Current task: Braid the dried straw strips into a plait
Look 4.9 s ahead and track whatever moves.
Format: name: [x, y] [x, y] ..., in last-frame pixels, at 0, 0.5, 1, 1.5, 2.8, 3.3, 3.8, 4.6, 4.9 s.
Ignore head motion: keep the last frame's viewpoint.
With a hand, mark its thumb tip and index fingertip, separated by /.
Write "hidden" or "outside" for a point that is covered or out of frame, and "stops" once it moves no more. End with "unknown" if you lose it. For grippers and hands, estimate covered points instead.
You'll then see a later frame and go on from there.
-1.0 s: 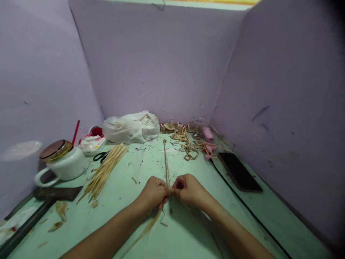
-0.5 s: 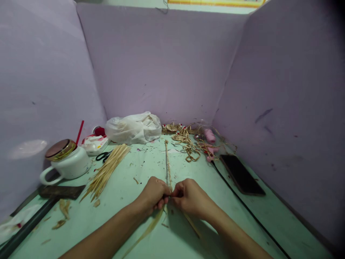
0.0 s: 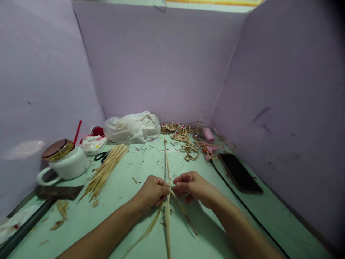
left hand: [169, 192]/[169, 194] [166, 194]/[166, 199] [173, 206]/[172, 215] [173, 194]/[173, 198] [169, 195]/[169, 198] [165, 203]/[165, 207] [171, 204]/[168, 213] [168, 201]/[167, 203] [169, 200]/[168, 203]
right hand: [176, 187]/[174, 187] [171, 191]/[173, 193] [171, 194]/[171, 193] [172, 195]/[172, 189] [169, 192]/[171, 198] [170, 197]/[173, 198] [168, 198]/[173, 194] [178, 205]/[178, 208] [172, 211]/[175, 213]

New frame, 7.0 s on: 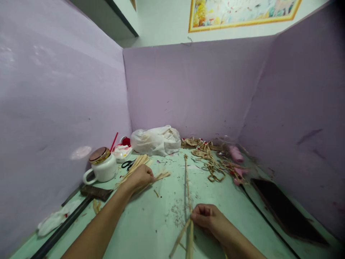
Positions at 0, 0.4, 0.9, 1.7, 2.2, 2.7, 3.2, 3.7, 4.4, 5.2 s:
single dried straw strip: [136, 189] [165, 223] [162, 242] [179, 250] [178, 247] [180, 250] [197, 257] outside outside hidden
left hand: [155, 180]/[152, 181] [169, 219]/[165, 216] [177, 217]/[179, 221] [186, 227]/[185, 230] [187, 222]/[186, 228] [188, 224]/[190, 229] [190, 224]/[188, 228] [196, 227]/[194, 225] [193, 223]/[190, 224] [191, 220]/[190, 225]
right hand: [189, 217]/[196, 221] [190, 217]/[196, 222] [191, 217]/[194, 222] [191, 218]/[194, 223] [192, 218]/[194, 223] [191, 219]/[194, 223] [192, 219]/[194, 222] [193, 219]/[194, 220] [195, 226]/[195, 220] [199, 235]/[196, 244]

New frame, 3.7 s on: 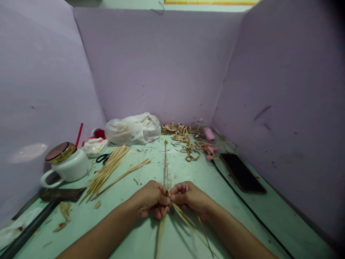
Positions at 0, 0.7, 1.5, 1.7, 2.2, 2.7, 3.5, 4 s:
single dried straw strip: [190, 226] [201, 230] hidden hidden hidden hidden hidden hidden
left hand: [171, 205]/[170, 204] [169, 201]/[166, 203] [167, 200]/[166, 205] [166, 202]/[165, 205] [167, 200]/[168, 207] [167, 216]/[167, 217] [166, 205]/[168, 208] [163, 206]/[165, 210]
right hand: [169, 199]/[170, 199] [171, 203]/[171, 198] [174, 211]/[172, 219] [170, 212]/[171, 219] [166, 197]/[169, 206] [163, 197]/[167, 202] [165, 203]/[166, 201] [172, 205]/[172, 209]

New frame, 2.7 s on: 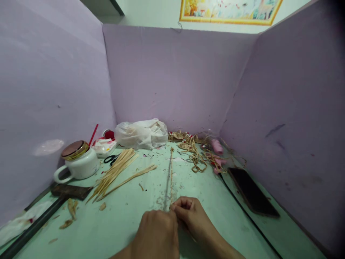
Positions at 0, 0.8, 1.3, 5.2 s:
braided straw plait: [172, 189] [172, 191] [173, 192] [179, 168]
left hand: [172, 227]/[172, 228] [171, 215]/[174, 218] [168, 216]/[170, 220] [146, 165]/[144, 171]
right hand: [169, 206]/[173, 212] [171, 213]/[172, 211] [177, 216]/[177, 220] [168, 158]/[167, 166]

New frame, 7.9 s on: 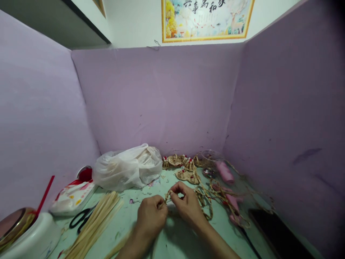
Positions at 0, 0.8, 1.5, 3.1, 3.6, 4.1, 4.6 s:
braided straw plait: [181, 197] [189, 190] [194, 194] [206, 195] [204, 198] stops
left hand: [161, 206]/[165, 212] [164, 190]/[165, 191] [164, 191]/[165, 192] [166, 189]/[161, 188] [166, 188]/[162, 189] [166, 191]/[163, 191] [162, 193]/[163, 195]
right hand: [173, 193]/[173, 195] [169, 180]/[168, 181] [173, 186]/[171, 187] [181, 190]/[177, 188] [167, 186]/[166, 185] unknown

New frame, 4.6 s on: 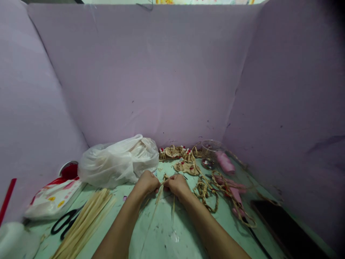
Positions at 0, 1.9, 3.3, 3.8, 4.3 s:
braided straw plait: [203, 191] [203, 191] [198, 211] [201, 188] [202, 190]

